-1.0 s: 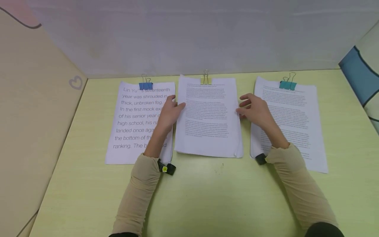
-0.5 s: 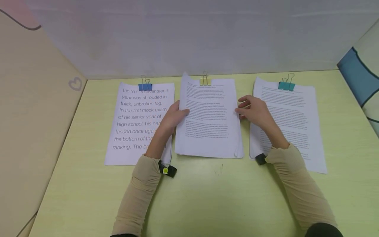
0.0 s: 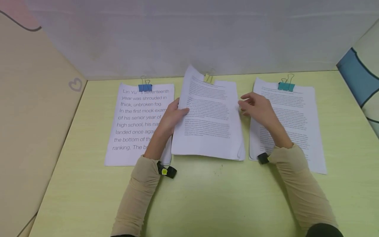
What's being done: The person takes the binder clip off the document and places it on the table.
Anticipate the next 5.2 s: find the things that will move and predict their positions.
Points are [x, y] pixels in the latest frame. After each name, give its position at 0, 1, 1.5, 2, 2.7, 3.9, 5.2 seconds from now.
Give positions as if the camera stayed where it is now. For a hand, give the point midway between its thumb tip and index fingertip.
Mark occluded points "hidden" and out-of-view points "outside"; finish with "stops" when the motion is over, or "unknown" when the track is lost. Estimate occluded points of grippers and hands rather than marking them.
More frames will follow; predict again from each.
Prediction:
small-print paper stack: [209, 117] [216, 132] [221, 138] [221, 139] [222, 139] [221, 139] [210, 120]
yellow binder clip: [208, 78] [236, 91] [247, 100] [248, 102] [252, 103] [265, 92] [261, 92]
left hand: [186, 102] [202, 110] [207, 115] [208, 116] [209, 117] [209, 116] [192, 104]
right hand: [239, 100] [263, 85] [256, 89] [251, 92] [253, 95] [266, 83] [262, 84]

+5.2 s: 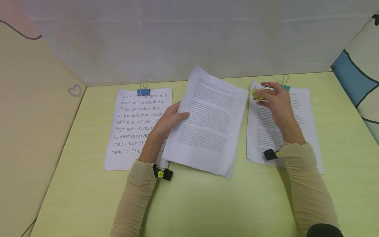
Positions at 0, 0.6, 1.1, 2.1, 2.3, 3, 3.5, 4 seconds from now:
small-print paper stack: [207, 122] [203, 115] [200, 114] [199, 116] stops
yellow binder clip: [257, 95] [252, 100] [246, 104] [240, 110] [240, 111] stops
left hand: [189, 107] [182, 103] [180, 104] [178, 105] [178, 106] [175, 107] [170, 106] [168, 105]
right hand: [257, 87] [251, 89] [246, 93] [239, 99] stops

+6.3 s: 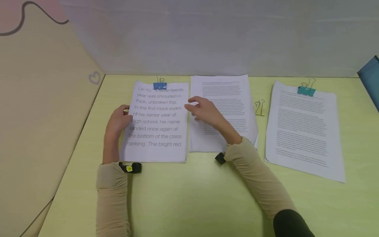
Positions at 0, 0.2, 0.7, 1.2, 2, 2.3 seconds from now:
large-print paper stack: [157, 121] [157, 121] [158, 120] [156, 118] [158, 113] [158, 114]
blue binder clip: [160, 86] [160, 86] [160, 87] [159, 83] [161, 74] [162, 74]
left hand: [129, 112] [131, 111] [133, 109] [130, 106] [133, 101] [132, 101]

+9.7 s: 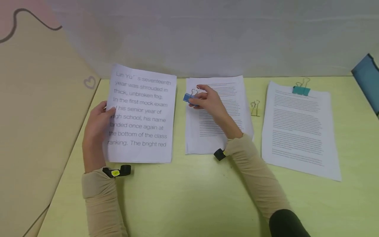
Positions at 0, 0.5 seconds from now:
blue binder clip: [190, 99] [183, 107]
right hand: [192, 93] [184, 102]

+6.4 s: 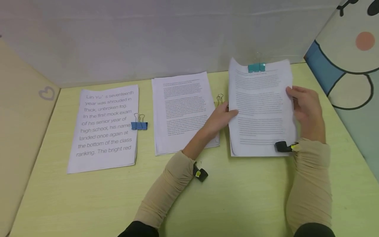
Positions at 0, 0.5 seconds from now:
small-print paper stack: [261, 109] [240, 105]
teal binder clip: [256, 68] [241, 59]
left hand: [237, 105] [215, 99]
right hand: [283, 84] [266, 81]

